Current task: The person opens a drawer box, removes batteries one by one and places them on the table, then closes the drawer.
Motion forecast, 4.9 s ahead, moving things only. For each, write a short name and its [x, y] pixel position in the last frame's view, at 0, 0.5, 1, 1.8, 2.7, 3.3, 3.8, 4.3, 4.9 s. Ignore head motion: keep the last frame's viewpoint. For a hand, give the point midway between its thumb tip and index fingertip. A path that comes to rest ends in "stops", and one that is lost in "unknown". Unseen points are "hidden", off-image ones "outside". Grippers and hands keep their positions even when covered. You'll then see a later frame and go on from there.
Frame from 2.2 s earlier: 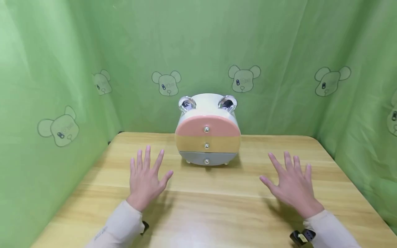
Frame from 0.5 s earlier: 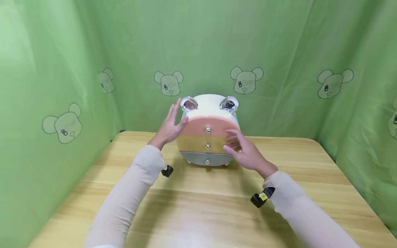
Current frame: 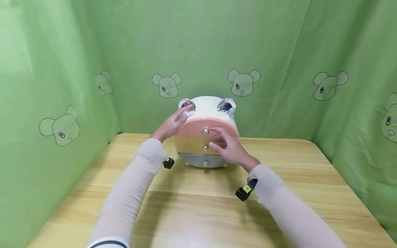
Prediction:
pink drawer with silver knob: [206, 130] [206, 130] [205, 130] [206, 134] [207, 137] [207, 139] [206, 140] stops
red battery: hidden hidden hidden [216, 121] [217, 126] [217, 128] [217, 131] [217, 133] [218, 135]
black and copper battery: hidden hidden hidden [211, 121] [212, 126] [212, 128] [212, 130] [212, 133] [212, 135]
left hand: [200, 109] [201, 112] [202, 114] [203, 114] [202, 116] [201, 118] stops
right hand: [218, 136] [212, 135] [211, 135] [212, 139] [212, 146] [212, 149] [212, 153] [212, 155] [212, 158]

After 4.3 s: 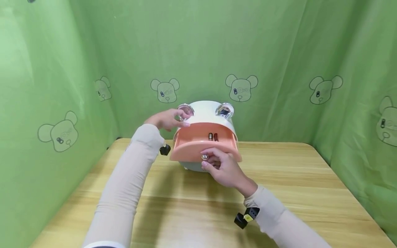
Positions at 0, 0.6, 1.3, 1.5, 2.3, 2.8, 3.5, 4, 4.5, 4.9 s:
right hand: [211, 159] [211, 162] [212, 162] [212, 161] [220, 152] [223, 140] [228, 130] [241, 127] [246, 139] [245, 138]

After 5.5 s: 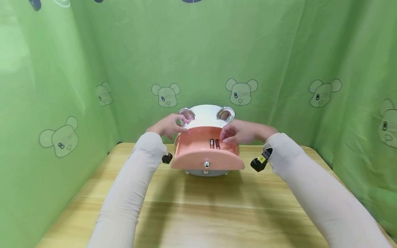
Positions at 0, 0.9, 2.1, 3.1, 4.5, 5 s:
red battery: [218, 144] [217, 144] [215, 144] [217, 144] [226, 135] [230, 135]
right hand: [233, 143] [227, 145] [227, 153] [230, 146] [234, 139] [237, 139]

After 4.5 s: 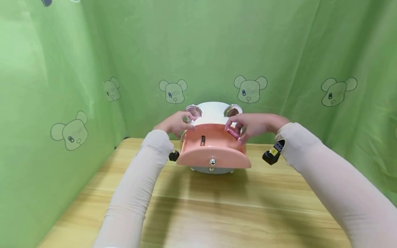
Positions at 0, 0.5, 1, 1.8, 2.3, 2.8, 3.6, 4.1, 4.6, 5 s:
red battery: [233, 133] [237, 134] [243, 134] [251, 136] [254, 138] [256, 138] [259, 143] [263, 146] [265, 149] [269, 154]
right hand: [241, 137] [245, 138] [250, 139] [259, 140] [262, 142] [263, 142] [266, 147] [270, 149] [272, 152] [276, 156]

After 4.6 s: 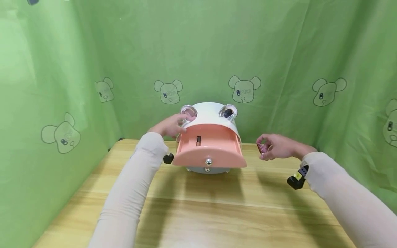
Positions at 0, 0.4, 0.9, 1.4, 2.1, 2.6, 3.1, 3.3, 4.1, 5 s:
red battery: [260, 148] [264, 153] [266, 159] [266, 165] [268, 172] [268, 175] [270, 178] stops
right hand: [267, 151] [270, 155] [272, 162] [273, 167] [275, 175] [275, 178] [277, 181] stops

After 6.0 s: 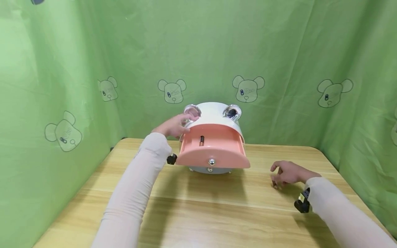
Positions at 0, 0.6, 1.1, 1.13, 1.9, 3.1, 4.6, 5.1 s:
right hand: [279, 175] [269, 159] [259, 151] [258, 151] [249, 142] [233, 140] [218, 140] [212, 144]

